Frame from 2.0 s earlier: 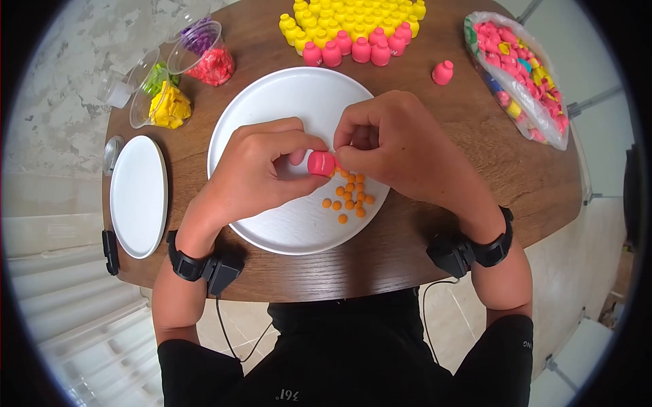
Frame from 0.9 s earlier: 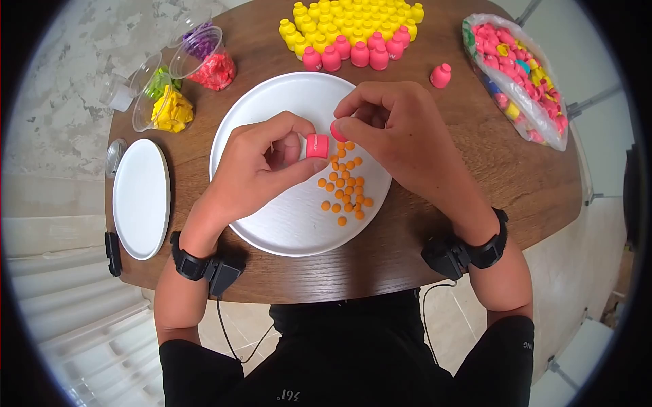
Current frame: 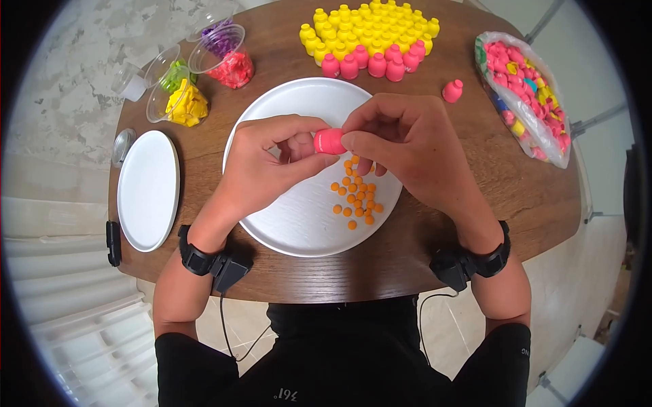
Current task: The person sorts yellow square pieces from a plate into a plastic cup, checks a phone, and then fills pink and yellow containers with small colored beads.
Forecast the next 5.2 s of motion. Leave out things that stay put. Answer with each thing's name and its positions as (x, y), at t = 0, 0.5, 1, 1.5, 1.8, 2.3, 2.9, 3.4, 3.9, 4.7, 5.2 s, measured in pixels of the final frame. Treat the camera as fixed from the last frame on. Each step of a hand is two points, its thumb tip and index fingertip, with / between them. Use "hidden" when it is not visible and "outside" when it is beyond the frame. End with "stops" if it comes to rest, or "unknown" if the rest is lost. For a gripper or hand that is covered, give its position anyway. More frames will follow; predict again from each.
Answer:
small pink bottle: (330, 141) (355, 130) (445, 118) stops
small pink bottle: (395, 69) (395, 69) (395, 69) (395, 69) (401, 76) (331, 149) (335, 155) (340, 153) (332, 149) (333, 164) (329, 147)
left hand: (324, 161)/(327, 133) (329, 166)/(336, 128) (355, 191)/(358, 145) (350, 195)/(357, 153) (337, 173)/(345, 125) (332, 165)/(334, 134) (334, 174)/(340, 142) (343, 174)/(346, 148) (334, 169)/(342, 141) (321, 167)/(332, 150) (334, 163)/(331, 140)
right hand: (350, 139)/(350, 140) (370, 125)/(371, 120) (448, 104)/(455, 107) (398, 84)/(394, 57) (400, 84)/(405, 78) (342, 146)/(341, 142) (347, 148)/(347, 149) (353, 139)/(356, 142) (356, 136)/(357, 138) (361, 132)/(367, 135) (346, 145)/(345, 143)

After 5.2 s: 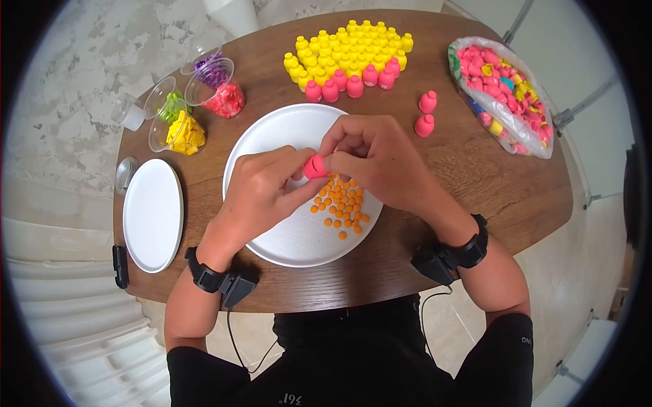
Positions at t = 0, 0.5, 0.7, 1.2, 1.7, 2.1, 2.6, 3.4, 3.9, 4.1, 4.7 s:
small pink bottle: (316, 167) (310, 173) (315, 174) (400, 115) (404, 122) (406, 120) (406, 116) (427, 105) (439, 99) (436, 100) hidden
left hand: (321, 181)/(316, 161) (318, 183)/(310, 163) (322, 185)/(319, 158) (350, 223)/(354, 148) (370, 283)/(382, 175) (377, 280)/(366, 152) (359, 239)/(348, 129) (319, 174)/(303, 104) (315, 173)/(307, 106) (316, 175)/(309, 107) (322, 178)/(310, 113)
right hand: (329, 164)/(329, 162) (322, 172)/(320, 168) (327, 171)/(326, 167) (399, 113)/(401, 116) (409, 109)/(412, 105) (406, 99)/(417, 82) (394, 124)/(402, 104) (429, 91)/(437, 94) (426, 102)/(440, 97) (426, 110)/(432, 101) (468, 80)/(472, 68)

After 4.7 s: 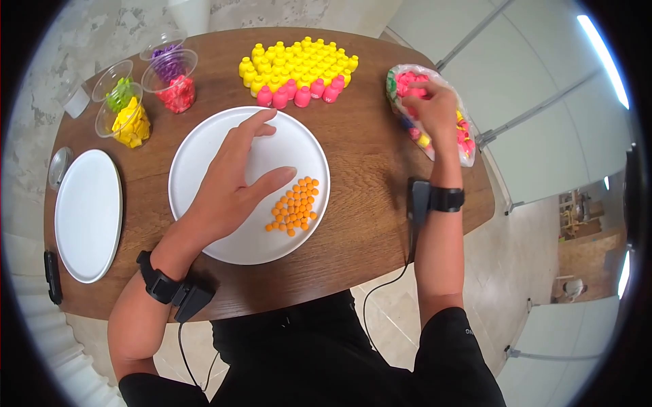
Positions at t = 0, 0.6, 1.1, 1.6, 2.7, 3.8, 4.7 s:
small pink bottle: (330, 94) (330, 94) (332, 100) (269, 160) (268, 176) (267, 162) (386, 93)
left hand: (277, 174)/(272, 112) (278, 175)/(272, 112) (269, 178)/(274, 122) (273, 179)/(270, 154) (264, 184)/(276, 166) (271, 177)/(268, 160) (286, 223)/(301, 139)
right hand: (405, 100)/(409, 90) (387, 76)/(393, 67) (328, 98)/(337, 99) (275, 159)/(280, 160) (290, 166)/(294, 164) (286, 156)/(287, 156) (387, 89)/(394, 88)

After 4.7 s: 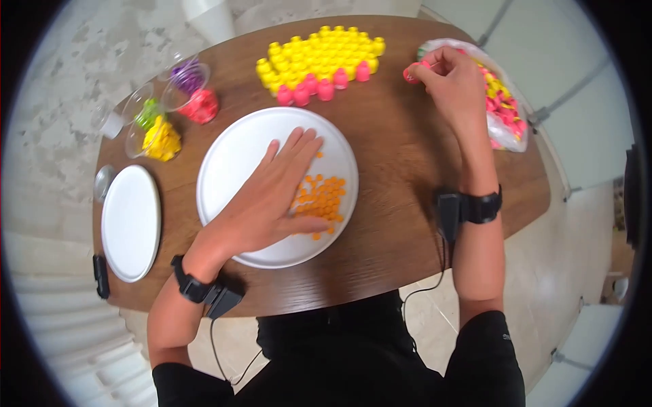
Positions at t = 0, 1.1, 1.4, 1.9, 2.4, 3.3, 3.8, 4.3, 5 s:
small pink bottle: (363, 72) (371, 81) (338, 103) (293, 167) (297, 173) (290, 162) (291, 164) (289, 166) (258, 243)
left hand: (313, 225)/(319, 137) (299, 188)/(299, 125) (296, 176)/(289, 119) (299, 181)/(294, 160) (299, 191)/(300, 166) (295, 177)/(289, 161) (296, 178)/(288, 159) (294, 179)/(290, 159) (246, 255)/(250, 234)
right hand: (411, 69)/(420, 67) (368, 86)/(375, 72) (338, 104)/(349, 101) (300, 166)/(302, 159) (303, 166)/(298, 164) (298, 160)/(299, 153) (297, 165)/(298, 157) (294, 168)/(295, 161) (274, 249)/(277, 239)

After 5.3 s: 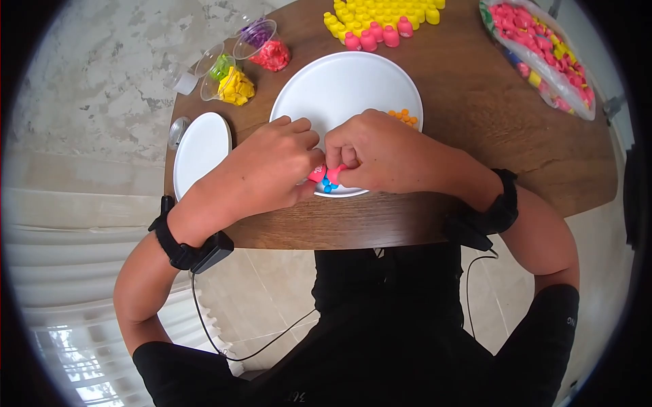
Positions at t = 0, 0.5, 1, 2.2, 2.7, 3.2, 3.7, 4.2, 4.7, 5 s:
small pink bottle: (320, 173) (314, 163) (339, 101) (495, 7) hidden hidden hidden hidden hidden hidden
small pink bottle: (405, 27) (405, 27) (405, 27) (405, 27) (417, 38) (360, 99) (355, 105) (354, 101) (368, 121) (379, 125)
pile of blue beads: (328, 185) (330, 172) stops
left hand: (303, 186)/(313, 164) (299, 174)/(305, 155) (343, 118)/(343, 96) (336, 99)/(335, 65) (341, 102)/(338, 84) (354, 120)/(355, 92) (354, 122)/(354, 99) (354, 116)/(353, 96) (361, 133)/(370, 112) (362, 130)/(381, 112)
right hand: (346, 179)/(343, 173) (344, 139)/(348, 135) (353, 96)/(352, 96) (483, 9)/(487, 3) (414, 36)/(419, 28) (356, 95)/(362, 90) (360, 98)/(358, 98) (362, 89)/(358, 89) (384, 112)/(385, 110) (395, 101)/(398, 101)

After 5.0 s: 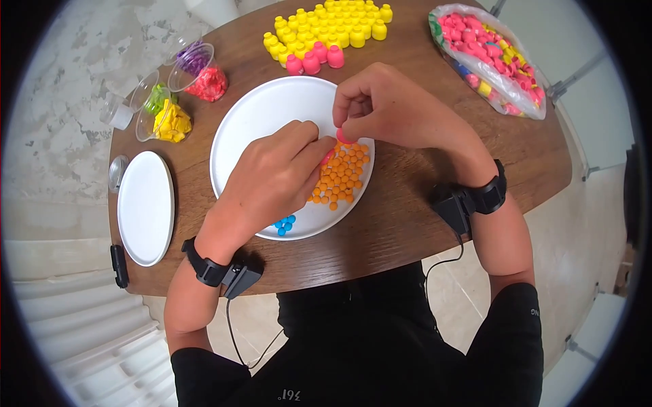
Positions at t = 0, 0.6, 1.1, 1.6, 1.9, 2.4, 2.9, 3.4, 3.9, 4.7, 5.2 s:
small pink bottle: (328, 157) (318, 142) (297, 125) (289, 124) (284, 125) (239, 100) (236, 114) (244, 118) (245, 121) (256, 126) (250, 148)
left hand: (311, 165)/(331, 145) (299, 149)/(316, 128) (294, 144)/(297, 116) (293, 142)/(294, 114) (289, 143)/(290, 114) (262, 113)/(253, 90) (265, 119)/(256, 92) (272, 125)/(266, 99) (274, 125)/(269, 101) (284, 129)/(280, 105) (307, 121)/(298, 113)
right hand: (347, 133)/(348, 131) (339, 113)/(343, 108) (313, 125)/(315, 122) (302, 129)/(303, 122) (301, 128)/(303, 119) (303, 155)/(303, 138) (321, 181)/(318, 175) (334, 194)/(322, 187) (318, 122)/(322, 114) (308, 135)/(318, 128) (330, 85)/(328, 71)

